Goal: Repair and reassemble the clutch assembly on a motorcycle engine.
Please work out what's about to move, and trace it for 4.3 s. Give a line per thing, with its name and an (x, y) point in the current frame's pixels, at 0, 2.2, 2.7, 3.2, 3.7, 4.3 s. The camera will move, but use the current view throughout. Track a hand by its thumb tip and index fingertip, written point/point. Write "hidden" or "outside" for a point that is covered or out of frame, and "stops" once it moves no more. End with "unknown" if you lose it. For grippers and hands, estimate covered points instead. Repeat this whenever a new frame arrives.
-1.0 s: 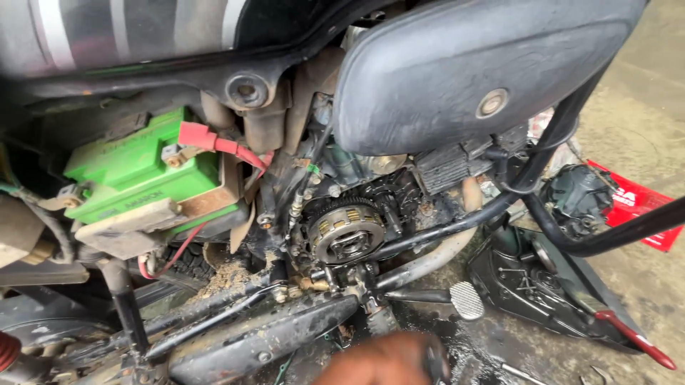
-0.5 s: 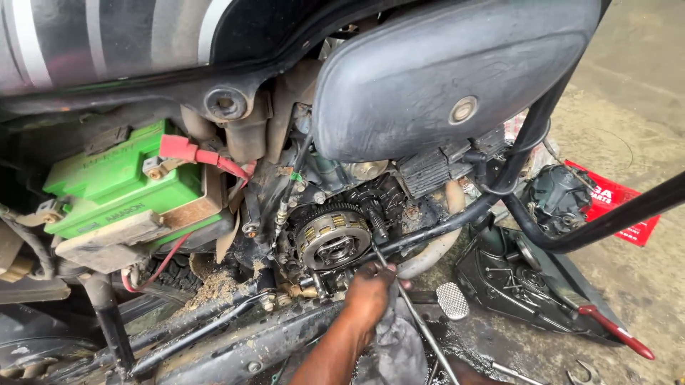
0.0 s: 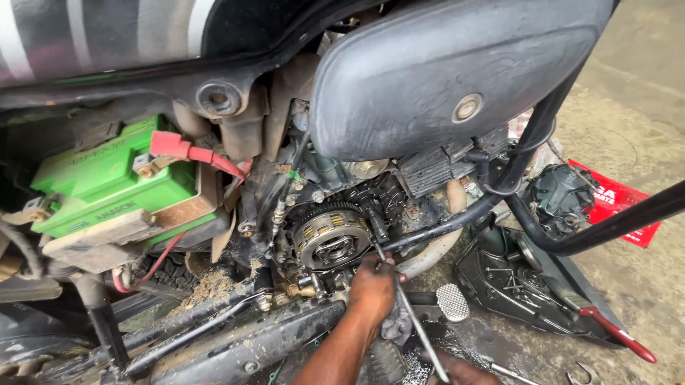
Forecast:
round steel rotor disc: hidden hidden hidden (420, 332) (409, 246) (397, 230)
right hand: (439, 376)/(430, 365) (547, 252)/(549, 247) (526, 317)/(518, 312) (423, 359)/(391, 284) (368, 257)/(438, 211) (370, 230)/(429, 218)

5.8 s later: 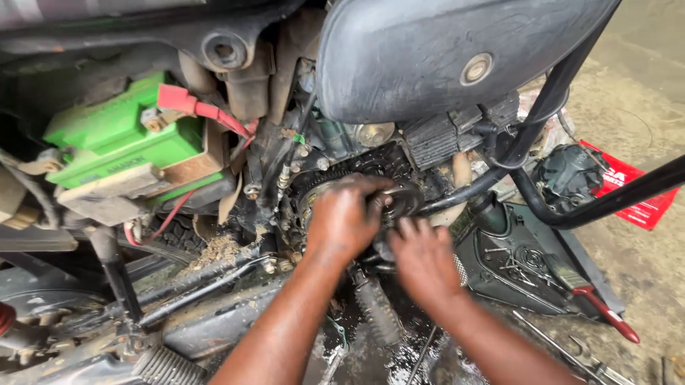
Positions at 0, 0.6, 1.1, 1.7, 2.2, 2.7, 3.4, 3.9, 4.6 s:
grey cloth rag: (383, 246) (393, 232) (411, 217) (437, 278) (428, 238) (415, 239) (389, 240) (379, 258) (349, 339)
left hand: (384, 200)/(389, 185) (386, 202)/(391, 183) (385, 202)/(387, 186) (390, 205)/(392, 188) (385, 220)/(390, 202) (399, 197)/(409, 189) (333, 245)/(343, 230) (377, 241)/(358, 191) (325, 338)/(326, 316)
right hand: (403, 257)/(400, 229) (372, 262)/(380, 238) (404, 254)/(412, 236) (443, 263)/(438, 253) (411, 257)/(409, 237) (401, 263)/(421, 189) (394, 236)/(382, 219) (391, 220)/(381, 217) (347, 339)/(353, 320)

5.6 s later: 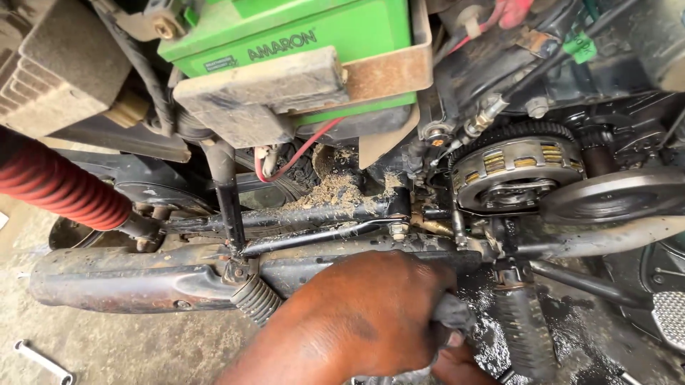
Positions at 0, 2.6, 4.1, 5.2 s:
grey cloth rag: (449, 319) (425, 320) (485, 312) (419, 340)
open-ended steel spanner: hidden (514, 345) (627, 312) (622, 286)
left hand: (443, 344)/(436, 299) (446, 329)/(433, 292) (491, 333)/(479, 289) (454, 346)/(448, 302)
right hand: outside/(407, 384) (554, 359)/(551, 346) (612, 282)/(608, 275) (605, 295)/(608, 271)

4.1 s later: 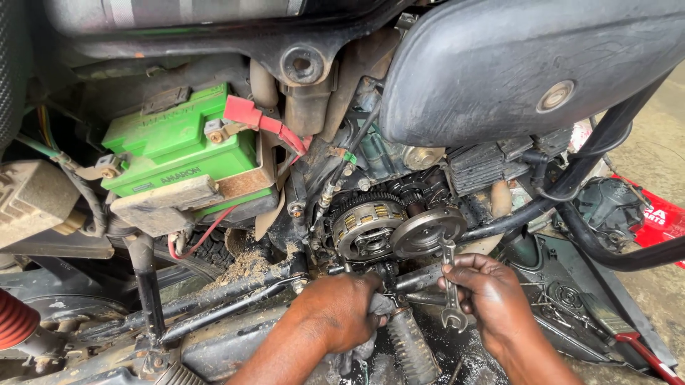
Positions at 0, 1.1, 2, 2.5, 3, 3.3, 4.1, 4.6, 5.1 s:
grey cloth rag: (375, 315) (334, 354) (333, 361) (328, 362) (333, 363) (335, 363) (335, 365) (349, 369) (407, 304)
open-ended steel spanner: (451, 284) (437, 267) (445, 247) (443, 244) (441, 250) (442, 246) (435, 254) (439, 335) hidden
left hand: (379, 328)/(370, 300) (357, 348)/(352, 318) (359, 351)/(352, 321) (348, 358)/(342, 328) (350, 361)/(344, 329) (352, 362)/(346, 329) (366, 352)/(360, 317) (378, 359)/(372, 322) (424, 323)/(397, 293)
right hand: (450, 269)/(448, 266) (442, 278)/(441, 262) (470, 272)/(444, 235) (472, 268)/(445, 233) (456, 258)/(444, 240) (459, 260)/(444, 242) (440, 266)/(430, 252) (435, 334)/(426, 334) (407, 341)/(408, 301)

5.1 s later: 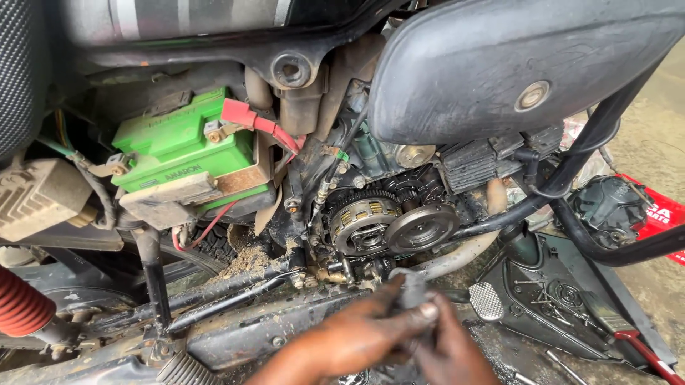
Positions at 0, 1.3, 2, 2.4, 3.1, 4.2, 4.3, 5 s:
grey cloth rag: (409, 297) hidden (426, 323) (457, 278) (419, 255) (432, 255) stops
left hand: (423, 313)/(399, 286) (384, 364)/(375, 330) (427, 298)/(420, 262) (396, 272)/(392, 250) (397, 344)/(397, 307) (410, 343)/(415, 291) (408, 342)/(415, 292) (392, 336)/(414, 296)
right hand: (409, 333)/(410, 295) (424, 291)/(435, 233) (421, 324)/(411, 276) (470, 255)/(464, 255) (424, 283)/(418, 258) (438, 270)/(439, 239) (435, 273)/(436, 245) (425, 258)/(428, 242)

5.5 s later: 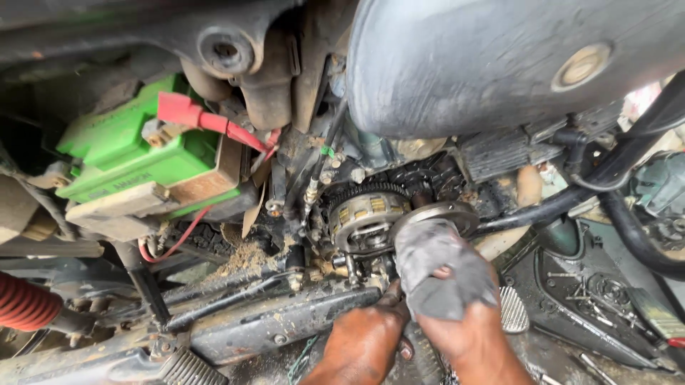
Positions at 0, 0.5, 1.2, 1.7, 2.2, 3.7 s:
grey cloth rag: (439, 267) (464, 292) (456, 275) (440, 258) (434, 248) (438, 266)
left hand: (390, 345)/(400, 325) (393, 344)/(411, 292) (389, 345)/(413, 293) (387, 339)/(394, 281) (385, 331)/(394, 303) (397, 340)/(410, 294)
right hand: (455, 240)/(446, 238) (454, 284)/(455, 271) (456, 258)/(453, 256) (407, 272)/(428, 258) (405, 256)/(425, 240) (460, 243)/(440, 231)

